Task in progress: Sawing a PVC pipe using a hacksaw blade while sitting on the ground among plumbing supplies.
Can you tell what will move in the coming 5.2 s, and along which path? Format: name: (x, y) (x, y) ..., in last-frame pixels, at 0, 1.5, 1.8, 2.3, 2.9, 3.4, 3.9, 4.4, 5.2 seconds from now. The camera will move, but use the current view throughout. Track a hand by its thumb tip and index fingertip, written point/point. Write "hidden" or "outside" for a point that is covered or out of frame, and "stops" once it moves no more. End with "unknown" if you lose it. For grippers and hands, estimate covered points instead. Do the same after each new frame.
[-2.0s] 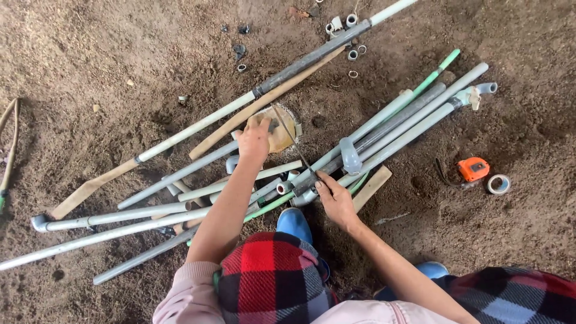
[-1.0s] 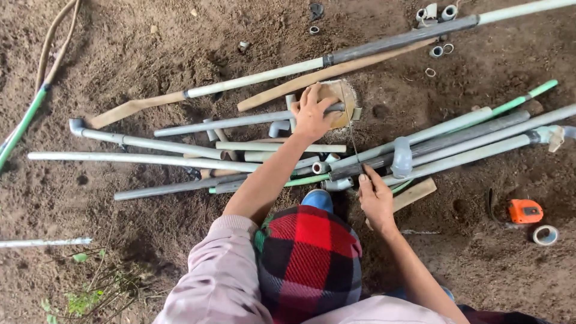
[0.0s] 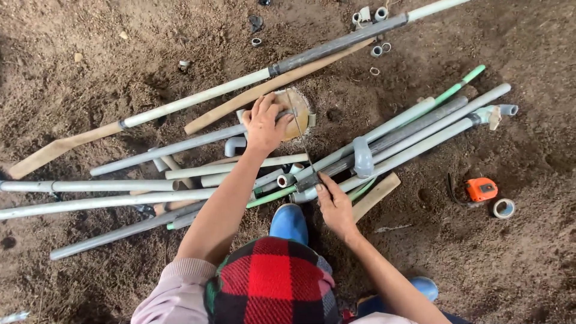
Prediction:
hacksaw blade with dark handle: (303, 140) (300, 135) (300, 140) (297, 127) (297, 132) (299, 134) (298, 124) (295, 117) (296, 117)
right hand: (320, 186)/(319, 175) (317, 180)/(315, 170) (314, 183)/(314, 173) (312, 171)/(312, 162) (311, 175)/(311, 162) (313, 180)/(315, 167) (312, 171)/(313, 161) (310, 163)/(311, 151) (311, 162)/(314, 152)

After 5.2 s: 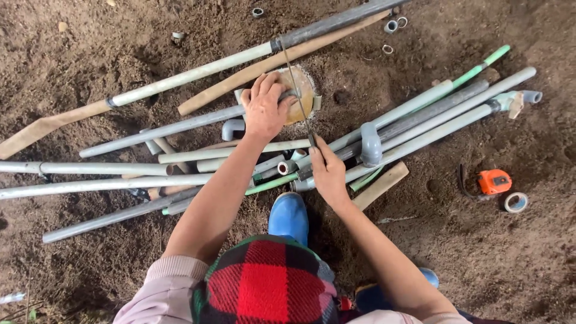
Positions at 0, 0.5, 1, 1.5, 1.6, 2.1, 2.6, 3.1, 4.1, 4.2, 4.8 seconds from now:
hacksaw blade with dark handle: (300, 100) (305, 112) (307, 119) (302, 96) (300, 92) (301, 103) (303, 112) (301, 107) (317, 111) (312, 111) (307, 108)
right hand: (314, 151)/(317, 139) (317, 162)/(320, 148) (318, 170)/(320, 156) (318, 150)/(318, 140) (316, 146)/(317, 135) (315, 153)/(316, 143) (314, 162)/(313, 151) (316, 157)/(314, 148) (332, 160)/(331, 145) (329, 160)/(329, 143) (322, 159)/(323, 142)

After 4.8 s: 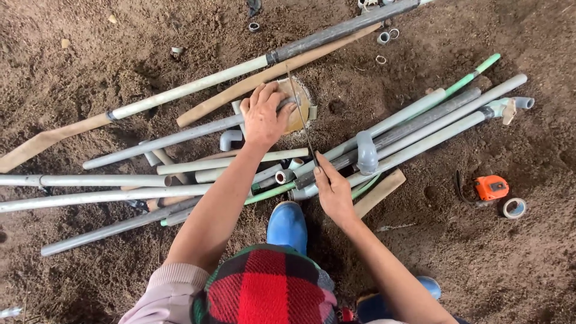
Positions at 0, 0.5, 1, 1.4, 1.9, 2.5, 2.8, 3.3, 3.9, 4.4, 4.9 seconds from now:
hacksaw blade with dark handle: (301, 120) (304, 128) (299, 110) (297, 102) (301, 115) (299, 110) (303, 125) (300, 115) (297, 109) (300, 123) (297, 108)
right hand: (317, 169)/(318, 152) (320, 177)/(320, 160) (314, 159)/(314, 142) (311, 156)/(312, 141) (314, 166)/(316, 149) (313, 164)/(315, 147) (315, 174)/(316, 156) (312, 167)/(315, 150) (309, 164)/(313, 146) (312, 173)/(314, 155) (310, 161)/(313, 143)

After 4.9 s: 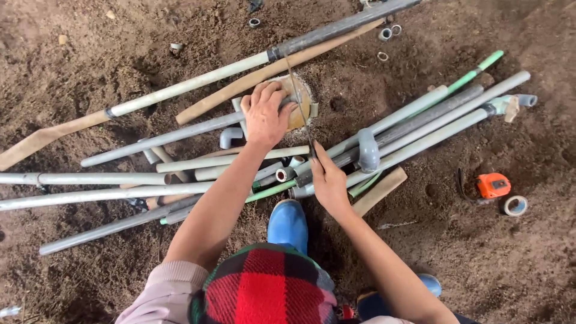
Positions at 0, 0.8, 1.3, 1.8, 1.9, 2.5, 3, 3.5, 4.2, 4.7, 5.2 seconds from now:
hacksaw blade with dark handle: (300, 106) (303, 112) (299, 97) (301, 104) (301, 107) (301, 103) (299, 93) (297, 93) (300, 100) (297, 92) (303, 107)

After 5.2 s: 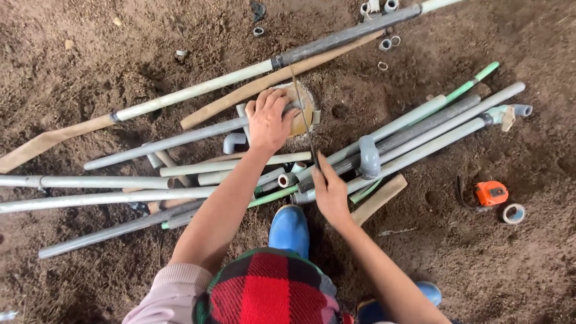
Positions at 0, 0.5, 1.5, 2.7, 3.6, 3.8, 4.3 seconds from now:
hacksaw blade with dark handle: (305, 120) (304, 125) (304, 110) (364, 106) (257, 231) (297, 238) (362, 290)
straight blue-grey PVC pipe: (193, 137) (189, 137) (189, 136) (192, 156) hidden hidden hidden
left hand: (300, 113)/(288, 102) (300, 111)/(289, 100) (301, 111)/(291, 100) (292, 119)/(278, 94) outside outside outside
right hand: (313, 174)/(317, 155) (315, 177)/(318, 158) (316, 162)/(319, 144) (364, 160)/(369, 143) outside outside outside

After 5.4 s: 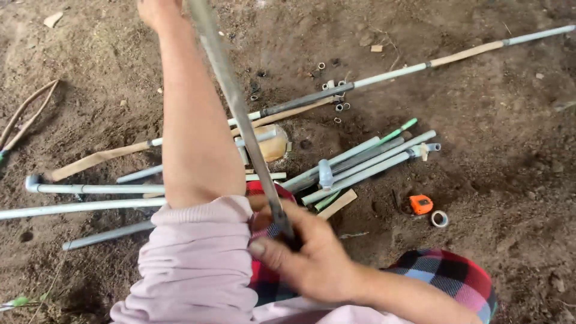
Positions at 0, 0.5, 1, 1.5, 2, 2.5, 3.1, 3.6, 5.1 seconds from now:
hacksaw blade with dark handle: (237, 103) (375, 81) (363, 119) (358, 137) (307, 165) (287, 159) (284, 157) (279, 146) (282, 146)
straight blue-grey PVC pipe: (241, 143) (241, 143) (241, 143) (241, 143) (207, 111) (198, 105) (196, 108) (200, 108) (202, 106)
right hand: (257, 248)/(253, 218) (353, 108)/(363, 117) (489, 88)/(498, 80) (359, 169)/(356, 163) (318, 194)/(317, 188) (297, 183)/(297, 178) (296, 184)/(297, 179) (292, 173)/(293, 169) (292, 175)/(295, 170)

